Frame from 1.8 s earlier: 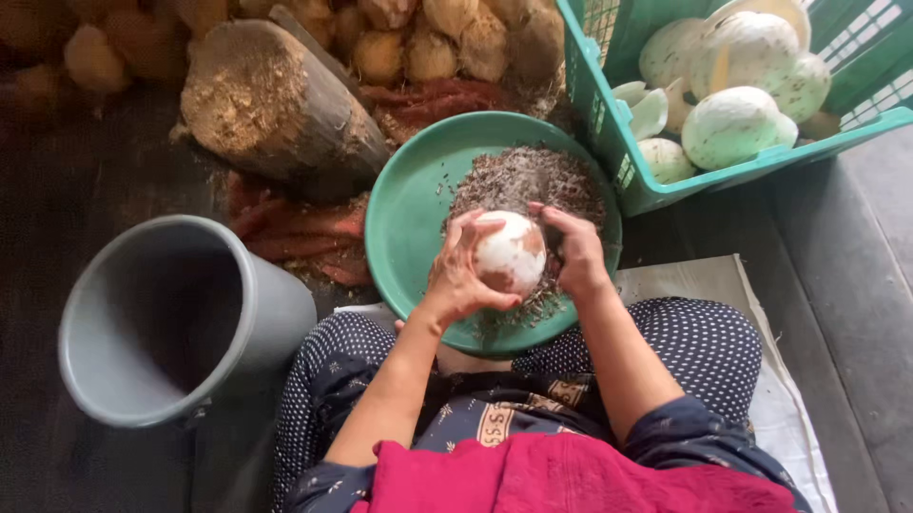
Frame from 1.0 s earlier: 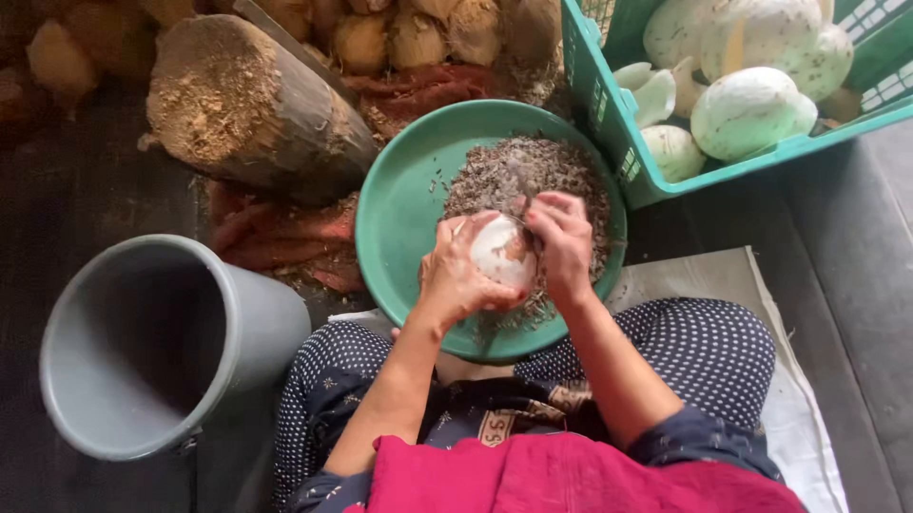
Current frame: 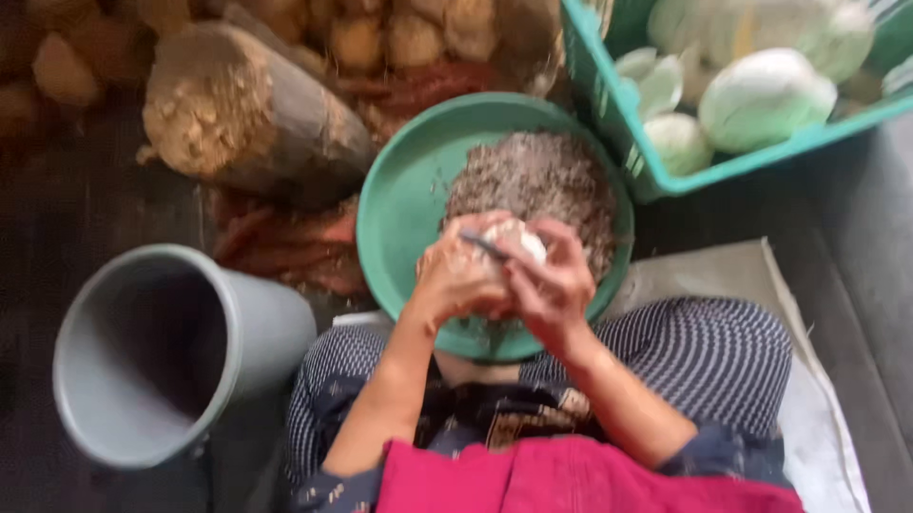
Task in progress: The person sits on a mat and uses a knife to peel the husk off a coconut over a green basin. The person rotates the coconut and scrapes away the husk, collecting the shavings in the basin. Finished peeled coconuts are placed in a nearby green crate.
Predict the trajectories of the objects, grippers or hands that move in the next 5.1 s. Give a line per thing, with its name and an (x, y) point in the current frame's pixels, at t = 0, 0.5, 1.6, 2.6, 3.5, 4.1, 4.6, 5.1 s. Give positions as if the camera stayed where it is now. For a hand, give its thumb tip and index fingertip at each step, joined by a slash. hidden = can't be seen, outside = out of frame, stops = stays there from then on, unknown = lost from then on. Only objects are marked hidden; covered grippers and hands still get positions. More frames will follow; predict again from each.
dark curved knife: (489, 248) (503, 244) (532, 213) (521, 184) (491, 227) (540, 214) (487, 211) (527, 198)
left hand: (528, 297)/(498, 214) (514, 313)/(508, 223) (530, 289)/(498, 205) (529, 290)/(498, 210) (537, 305)/(491, 218) (546, 300)/(508, 208) (534, 294)/(506, 213) (523, 301)/(513, 205)
right hand: (509, 259)/(504, 242) (513, 247)/(519, 235) (537, 209)/(534, 202) (520, 197)/(517, 192) (516, 245)/(503, 228) (539, 218)/(537, 215) (515, 227)/(507, 220) (534, 207)/(529, 203)

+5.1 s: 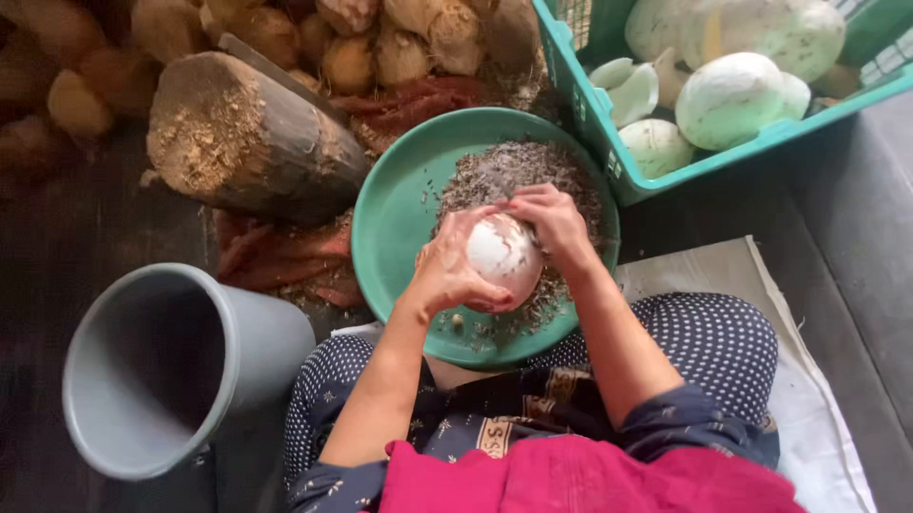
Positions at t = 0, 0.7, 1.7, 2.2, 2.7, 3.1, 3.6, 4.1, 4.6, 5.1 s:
dark curved knife: (506, 202) (533, 203) (502, 207) (492, 201) (512, 195) (491, 201) (513, 193) (457, 251) (514, 187) (493, 208)
left hand: (507, 301)/(493, 210) (514, 297)/(493, 199) (521, 282)/(496, 202) (521, 289)/(497, 205) (517, 316)/(514, 217) (522, 298)/(498, 205) (511, 297)/(496, 203) (516, 270)/(487, 212) (523, 300)/(493, 215) (513, 287)/(496, 220)
right hand: (514, 211)/(509, 207) (523, 216)/(517, 207) (514, 231)/(515, 230) (512, 218)/(506, 212) (518, 204)/(509, 219) (511, 219)/(514, 215) (521, 204)/(503, 200) (480, 260)/(476, 242) (519, 203)/(513, 198) (507, 228)/(507, 212)

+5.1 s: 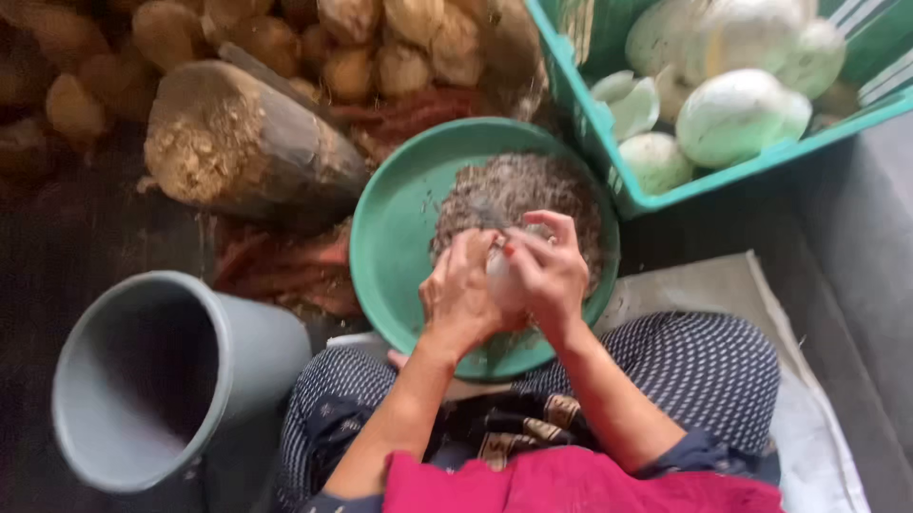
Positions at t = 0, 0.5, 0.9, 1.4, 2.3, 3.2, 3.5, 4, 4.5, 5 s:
dark curved knife: (495, 225) (522, 229) (510, 231) (481, 253) (510, 210) (519, 228) (522, 230) (474, 245) (541, 218) (517, 279)
left hand: (513, 305)/(497, 238) (532, 317)/(498, 231) (528, 310)/(499, 236) (510, 273)/(499, 237) (531, 313)/(496, 238) (514, 330)/(499, 247) (528, 321)/(493, 232) (507, 259)/(490, 260) (519, 321)/(487, 235) (535, 282)/(516, 225)
right hand: (509, 245)/(508, 230) (528, 232)/(522, 227) (520, 245)/(518, 235) (501, 267)/(497, 258) (509, 231)/(508, 225) (515, 242)/(511, 249) (531, 233)/(527, 232) (493, 257)/(487, 248) (540, 225)/(525, 223) (531, 263)/(527, 262)

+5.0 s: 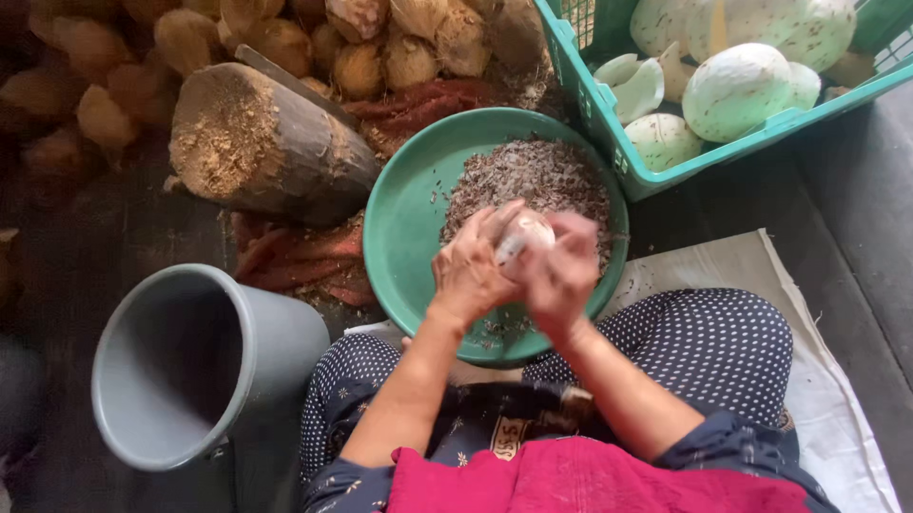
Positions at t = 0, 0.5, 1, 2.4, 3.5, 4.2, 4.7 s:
dark curved knife: (519, 256) (530, 216) (545, 199) (533, 188) (525, 190) (522, 205) (483, 206)
left hand: (538, 260)/(517, 205) (532, 257)/(503, 207) (546, 281)/(503, 208) (549, 283)/(516, 216) (534, 293)/(521, 218) (540, 287)/(504, 214) (531, 266)/(500, 221)
right hand: (532, 240)/(528, 240) (531, 221)/(525, 215) (547, 204)/(539, 206) (542, 203)/(537, 199) (527, 202)/(516, 208) (524, 212)/(523, 212) (507, 226)/(502, 211)

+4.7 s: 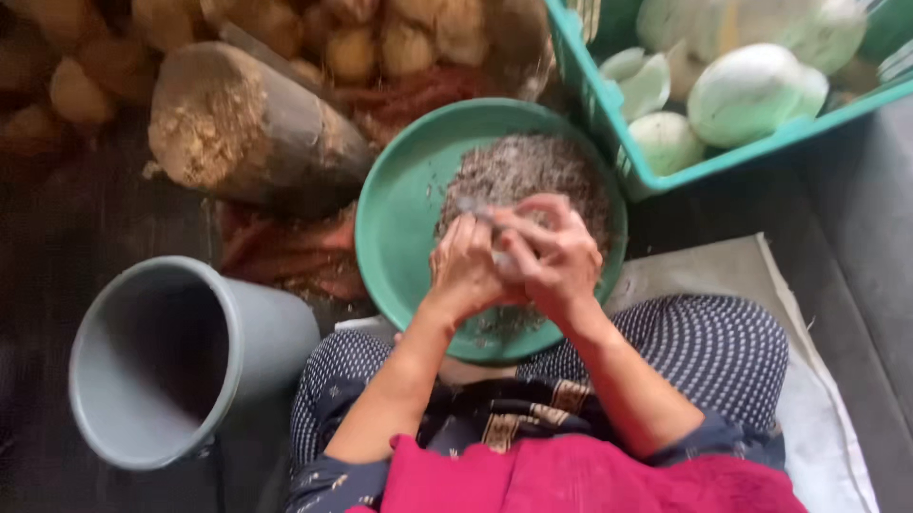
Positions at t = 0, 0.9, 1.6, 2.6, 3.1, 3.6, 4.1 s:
partly peeled coconut: (508, 254) (503, 266) (516, 272) (517, 280) stops
dark curved knife: (481, 214) (550, 222) (551, 258) (553, 242) stops
left hand: (527, 276)/(498, 229) (553, 311)/(495, 215) (546, 299)/(514, 233) (532, 294)/(506, 235) stops
right hand: (505, 235)/(500, 219) (540, 238)/(532, 222) (546, 243)/(544, 234) (548, 245)/(536, 238) stops

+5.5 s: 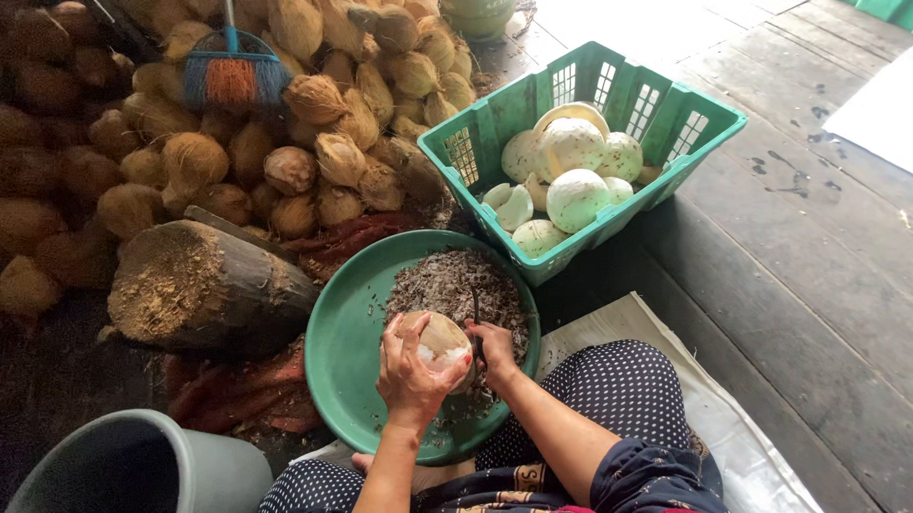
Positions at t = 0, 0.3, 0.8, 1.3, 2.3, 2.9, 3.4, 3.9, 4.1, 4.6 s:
partly peeled coconut: (435, 346) (435, 347) (435, 346) (434, 348) (432, 348) (429, 348) (427, 348) (429, 348) (428, 347) (414, 352)
dark curved knife: (476, 318) (468, 312) (464, 312) (464, 312) hidden hidden hidden (467, 303) (453, 305) (454, 309)
left hand: (465, 362)/(428, 317) (462, 362)/(428, 317) (463, 363)/(427, 318) (462, 363)/(427, 318) (461, 361)/(425, 317) (459, 357)/(424, 318) (459, 359)/(425, 319) (473, 374)/(400, 327) (470, 377)/(400, 326) (453, 385)/(397, 325)
right hand: (465, 332)/(462, 324) (459, 330)/(456, 327) (454, 332)/(449, 328) (455, 331)/(451, 330) (454, 333)/(451, 340) (455, 331)/(453, 342) (454, 333)/(448, 338) (466, 319)/(455, 314) (456, 323)/(445, 314) (460, 330)/(449, 320)

